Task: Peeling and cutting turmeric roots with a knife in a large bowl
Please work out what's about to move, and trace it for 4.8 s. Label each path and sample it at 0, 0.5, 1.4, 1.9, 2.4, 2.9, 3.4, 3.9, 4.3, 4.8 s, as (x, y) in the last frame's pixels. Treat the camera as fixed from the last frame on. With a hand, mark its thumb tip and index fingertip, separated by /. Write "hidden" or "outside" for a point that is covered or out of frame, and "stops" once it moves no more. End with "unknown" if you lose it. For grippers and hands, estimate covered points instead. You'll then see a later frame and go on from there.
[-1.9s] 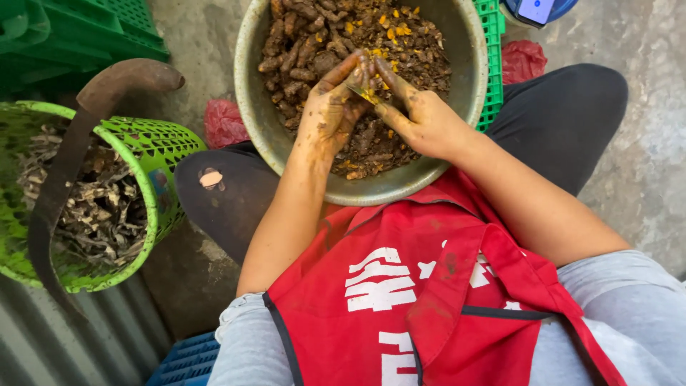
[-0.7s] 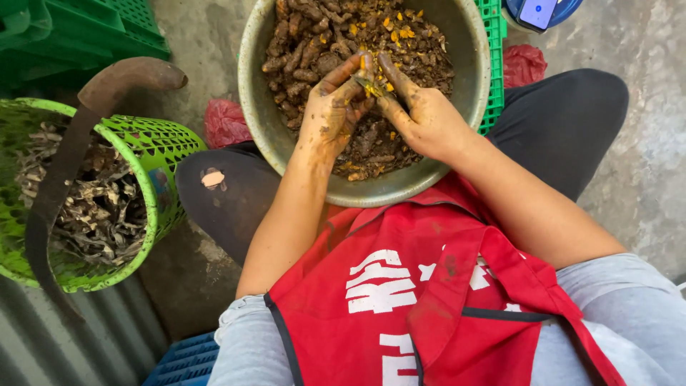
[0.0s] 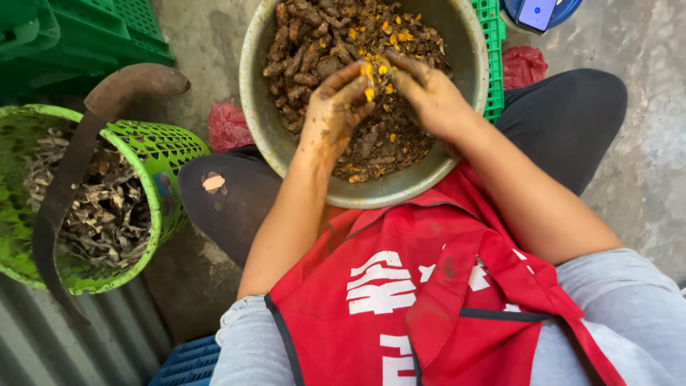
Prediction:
small knife with wooden handle: (394, 73) (371, 105) (373, 103) (375, 99) (370, 102) (373, 98) (381, 76) (372, 94) (375, 82) (375, 101)
left hand: (365, 82)/(362, 66) (358, 77)/(356, 65) (358, 76)/(361, 68) (360, 76)/(365, 58) (359, 80)/(363, 62) (361, 76)/(366, 60) (364, 85)/(373, 79) (366, 95)/(371, 67) (374, 92)/(369, 75) (360, 80)/(357, 56)
right hand: (392, 74)/(388, 55) (378, 117)/(374, 74) (380, 112)/(371, 80) (385, 109)/(379, 64) (378, 113)/(367, 74) (384, 109)/(375, 74) (383, 86)/(386, 51) (380, 104)/(375, 59) (380, 92)/(374, 60) (383, 111)/(379, 65)

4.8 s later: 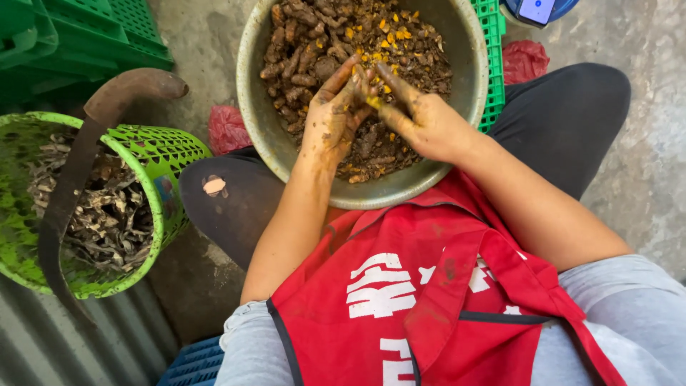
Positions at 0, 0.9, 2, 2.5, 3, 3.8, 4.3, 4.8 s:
small knife with wooden handle: (375, 102) (370, 111) (377, 72) (412, 110) (411, 98) (413, 114) (389, 104) (385, 102)
small partly peeled turmeric piece: (362, 86) (364, 90) (380, 111) hidden hidden hidden hidden hidden
left hand: (361, 80)/(357, 57) (360, 81)/(366, 69) (381, 102)/(386, 87) (366, 163)/(368, 162) (363, 46)/(350, 40) (354, 97)/(363, 80) (328, 71)/(378, 74) (310, 71)/(368, 72)
right hand: (383, 112)/(380, 66) (375, 120)/(370, 71) (383, 84)/(369, 56) (405, 104)/(394, 107) (407, 90)/(396, 91) (410, 108)/(400, 96) (391, 118)/(400, 119) (387, 117)/(394, 113)

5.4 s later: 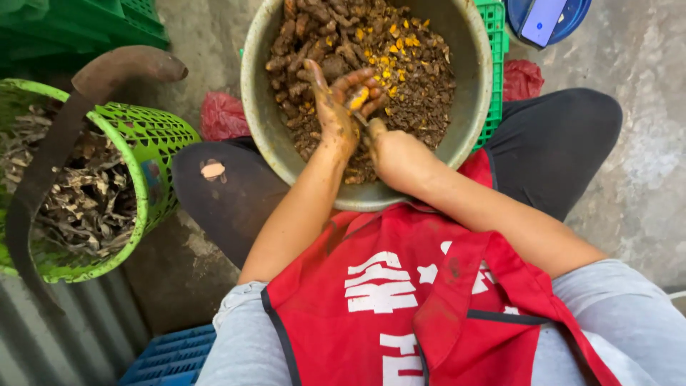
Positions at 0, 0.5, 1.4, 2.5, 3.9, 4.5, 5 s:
small knife with wooden handle: (364, 123) (371, 125) (396, 106) (375, 121) (370, 116) (397, 106) (376, 124)
finger-shaped turmeric root: (358, 101) (363, 101) (375, 100) (368, 99) (368, 101) (358, 96) (357, 94)
left hand: (306, 66)/(370, 72) (335, 72)/(358, 48) (352, 79)/(380, 59) (326, 67)/(372, 71) (345, 74)/(381, 77) (373, 77)/(371, 62) (326, 58)/(370, 64)
right hand: (370, 144)/(376, 138) (369, 143)/(382, 145) (367, 109)/(381, 106) (375, 132)/(381, 130) (373, 134)/(379, 130) (392, 119)/(388, 118) (377, 140)/(390, 141)

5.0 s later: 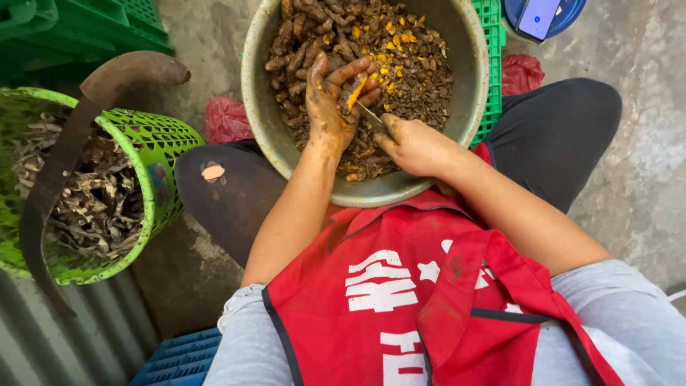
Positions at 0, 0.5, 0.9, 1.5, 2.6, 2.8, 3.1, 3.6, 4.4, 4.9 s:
small knife with wooden handle: (375, 122) (378, 101) (361, 125) (373, 108) (355, 131) (374, 114) (384, 96) (391, 87) (392, 89) (398, 96)
finger-shaped turmeric root: (355, 93) (355, 98) (352, 99) (353, 103) (354, 105) (357, 101) (364, 101) (373, 100) (369, 93) (374, 101)
left hand: (323, 58)/(367, 63) (318, 58)/(374, 65) (301, 62)/(369, 70) (311, 67)/(369, 69) (295, 73)/(361, 70) (297, 67)/(367, 62) (369, 102)/(382, 60) (370, 122)/(385, 68) (368, 109)/(361, 56) (375, 124)/(368, 39)
right hand: (376, 138)/(389, 139) (377, 121)/(383, 111) (363, 144)/(374, 142) (376, 128)/(378, 120) (358, 149)/(366, 143) (373, 129)/(367, 106) (379, 107)/(388, 103) (389, 99)/(395, 104) (389, 104)/(391, 112) (371, 98)/(383, 96)

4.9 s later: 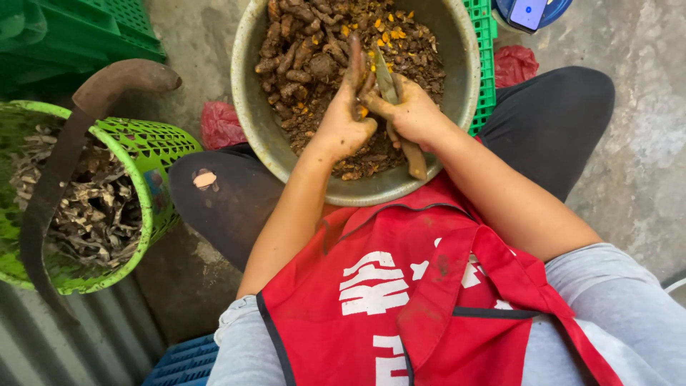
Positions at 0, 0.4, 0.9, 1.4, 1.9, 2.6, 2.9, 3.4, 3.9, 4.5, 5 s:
small knife with wooden handle: (388, 93) (389, 87) (373, 96) (370, 99) (361, 103) (356, 130) (361, 123) (374, 102) (362, 108) (365, 101) (361, 105)
finger-shaped turmeric root: (364, 100) (356, 109) (350, 101) (345, 99) (341, 99) (339, 94) (340, 90) (353, 98) (345, 101) stops
left hand: (367, 123)/(354, 38) (348, 74)/(377, 69) (307, 69)/(361, 75) (296, 67)/(362, 70) (293, 65)/(364, 68) (295, 67)/(358, 67) (294, 63)/(357, 61) (316, 69)/(364, 60) (295, 78)/(358, 80) (289, 75)/(354, 73) (287, 73)/(352, 75)
right hand: (361, 97)/(373, 94) (364, 96)/(369, 79) (369, 109)/(379, 110) (366, 109)/(376, 105) (361, 119)/(358, 104) (354, 147)/(367, 146) (360, 137)/(375, 138) (347, 108)/(357, 114) (357, 118)/(368, 115) (366, 116)/(372, 112) (362, 119)/(363, 119)

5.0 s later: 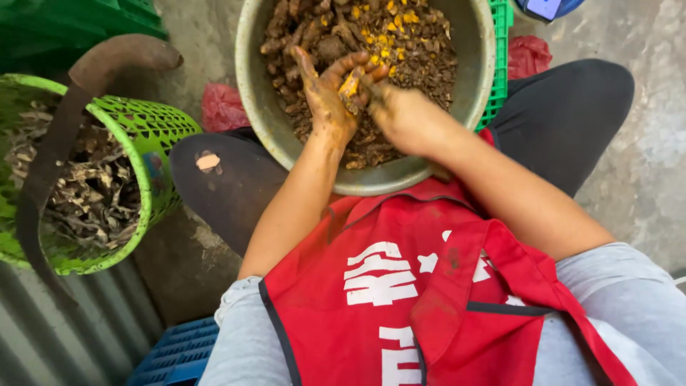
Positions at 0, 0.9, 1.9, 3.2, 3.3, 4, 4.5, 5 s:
small knife with wooden handle: (371, 90) (365, 112) (374, 106) (389, 69) (387, 72) (379, 91) (373, 97) (372, 93)
finger-shaped turmeric root: (349, 85) (354, 83) (352, 80) (363, 83) (361, 79) (353, 81) stops
left hand: (295, 53)/(363, 58) (315, 53)/(370, 60) (300, 51)/(343, 23) (318, 49)/(377, 62) (307, 49)/(366, 59) (300, 49)/(369, 59) (299, 56)/(366, 58) (301, 44)/(370, 55)
right hand: (372, 105)/(372, 105) (363, 127)/(374, 133) (371, 121)/(380, 133) (366, 77)/(355, 72) (377, 81)/(381, 95) (369, 99)/(384, 110) (371, 109)/(383, 110) (364, 105)/(375, 115)

